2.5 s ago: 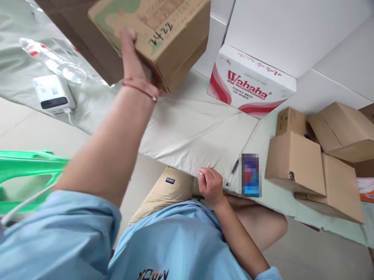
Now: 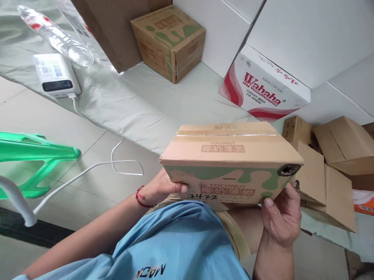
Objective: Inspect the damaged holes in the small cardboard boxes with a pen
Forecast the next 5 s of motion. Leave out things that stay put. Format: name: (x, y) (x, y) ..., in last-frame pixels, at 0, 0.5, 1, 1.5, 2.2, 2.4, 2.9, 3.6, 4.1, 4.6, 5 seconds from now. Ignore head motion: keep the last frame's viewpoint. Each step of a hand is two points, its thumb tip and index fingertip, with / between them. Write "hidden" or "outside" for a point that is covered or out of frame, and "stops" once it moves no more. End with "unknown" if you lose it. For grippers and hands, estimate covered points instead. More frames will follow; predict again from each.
green-printed coconut box marked 2422: (229, 163) (204, 160) (222, 151) (229, 155) (234, 155) (234, 151) (217, 160) (226, 174) (208, 155) (205, 155) (202, 156)
left hand: (187, 189)/(197, 165) (155, 153)/(169, 151) (163, 149)/(172, 148) (175, 161)/(179, 144) (213, 206)/(226, 165) (212, 199)/(223, 159) (172, 155)/(172, 137) (183, 198)/(191, 153) (177, 151)/(171, 135) (235, 185)/(244, 173) (229, 191)/(243, 170)
right hand: (266, 199)/(283, 182) (238, 228)/(236, 227) (267, 189)/(281, 171) (281, 179)/(274, 163) (269, 171)/(266, 163) (276, 173)/(266, 163) (228, 213)/(272, 183) (274, 188)/(267, 197) (261, 161)/(254, 160) (235, 173)/(236, 170) (263, 175)/(261, 168)

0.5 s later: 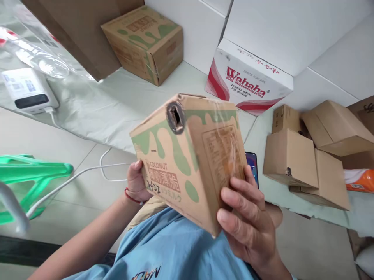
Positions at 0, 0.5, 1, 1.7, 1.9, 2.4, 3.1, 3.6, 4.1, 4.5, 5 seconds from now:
green-printed coconut box marked 2422: (190, 159) (207, 149) (215, 151) (222, 150) (221, 147) (203, 157) (212, 171) (196, 154) (192, 154) (190, 155) (188, 157)
pen with black grip: hidden hidden hidden hidden hidden hidden hidden hidden hidden (254, 166) (250, 148)
left hand: (142, 158)/(158, 154) (148, 153)/(158, 151) (159, 163)/(163, 146) (200, 204)/(207, 162) (199, 197)/(203, 156) (158, 158)/(156, 140) (161, 200)/(166, 154) (161, 153)/(155, 139) (224, 180)/(232, 167) (221, 187)/(233, 165) (224, 185)/(231, 163)
right hand: (226, 222)/(216, 221) (255, 180)/(265, 161) (269, 168)/(262, 154) (260, 162)/(257, 155) (266, 164)/(257, 155) (217, 208)/(253, 173) (264, 178)/(259, 188) (250, 153)/(244, 154) (229, 168)/(230, 165) (255, 167)/(253, 161) (240, 134)/(241, 135)

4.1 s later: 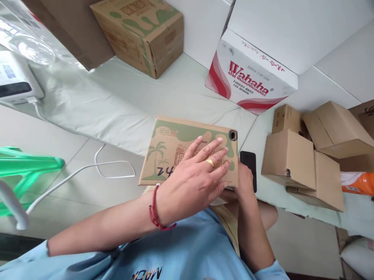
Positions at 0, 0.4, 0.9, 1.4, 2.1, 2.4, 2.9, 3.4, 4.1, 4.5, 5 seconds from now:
pen with black grip: hidden (254, 168) (254, 153) (255, 148) (255, 148) (257, 150) (259, 150) (261, 151) (262, 151) (258, 148) (254, 147)
right hand: (228, 167)/(229, 165) (254, 167)/(252, 161) (242, 134)/(243, 134) (238, 133)/(236, 136) (237, 135)/(235, 137) (239, 138)/(236, 141) (242, 138)/(240, 144) (246, 140)/(243, 143) (247, 139)/(245, 142) (244, 137)/(242, 138) (240, 133)/(238, 136)

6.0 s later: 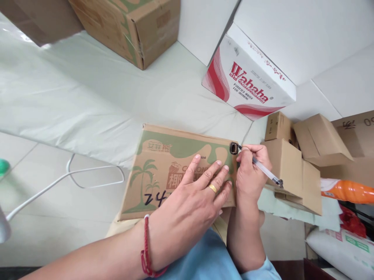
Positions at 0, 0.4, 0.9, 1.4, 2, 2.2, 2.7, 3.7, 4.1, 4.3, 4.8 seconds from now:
black smartphone: hidden hidden hidden hidden (241, 194) (242, 187) (243, 177) (253, 189) (246, 188) (248, 186) (243, 179)
green-printed coconut box marked 2422: (179, 171) (180, 171) (180, 172) (180, 172) (183, 173) (184, 174) (187, 178) (192, 176) (188, 175) (189, 178) (187, 169)
pen with black grip: (261, 166) (265, 169) (266, 167) (268, 168) (241, 162) hidden hidden hidden hidden hidden hidden
left hand: (222, 202)/(229, 185) (224, 203)/(230, 184) (224, 204)/(231, 184) (224, 206)/(230, 184) (224, 205)/(230, 184) (223, 207)/(229, 185) (224, 207)/(228, 187) (166, 204)/(181, 185) (164, 206)/(182, 186) (154, 210)/(163, 184) (128, 177)/(124, 157)
right hand: (245, 149)/(243, 152) (249, 154)/(246, 155) (246, 156)/(243, 157) (251, 155)/(246, 157) (241, 155)/(237, 151) (234, 158)/(234, 147) (233, 183)/(250, 181) (232, 193)/(253, 180) (225, 191)/(248, 177) (234, 189)/(253, 179) (236, 180)/(246, 178)

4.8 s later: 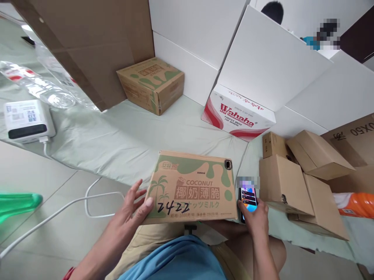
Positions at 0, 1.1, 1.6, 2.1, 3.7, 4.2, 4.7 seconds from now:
green-printed coconut box marked 2422: (192, 187) (292, 179) (309, 151) (298, 146) stops
green-printed coconut box: (152, 85) (152, 85) (152, 85) (152, 85) (159, 93) (186, 143) (188, 157)
left hand: (146, 192)/(142, 180) (183, 193)/(187, 188) (169, 182)/(166, 184) (173, 170)/(167, 168) (166, 107)/(150, 83) (171, 184)/(179, 137) (144, 172)/(153, 163)
right hand: (241, 200)/(253, 199) (331, 204)/(310, 188) (335, 162)/(318, 164) (310, 160)/(311, 164) (189, 191)/(184, 186) (191, 196)/(184, 196) (234, 179)/(233, 169)

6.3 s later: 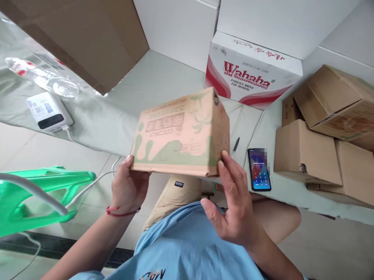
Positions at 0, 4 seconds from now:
green-printed coconut box: (180, 134) (210, 150)
right hand: (206, 199)/(222, 162) (248, 199)/(248, 157)

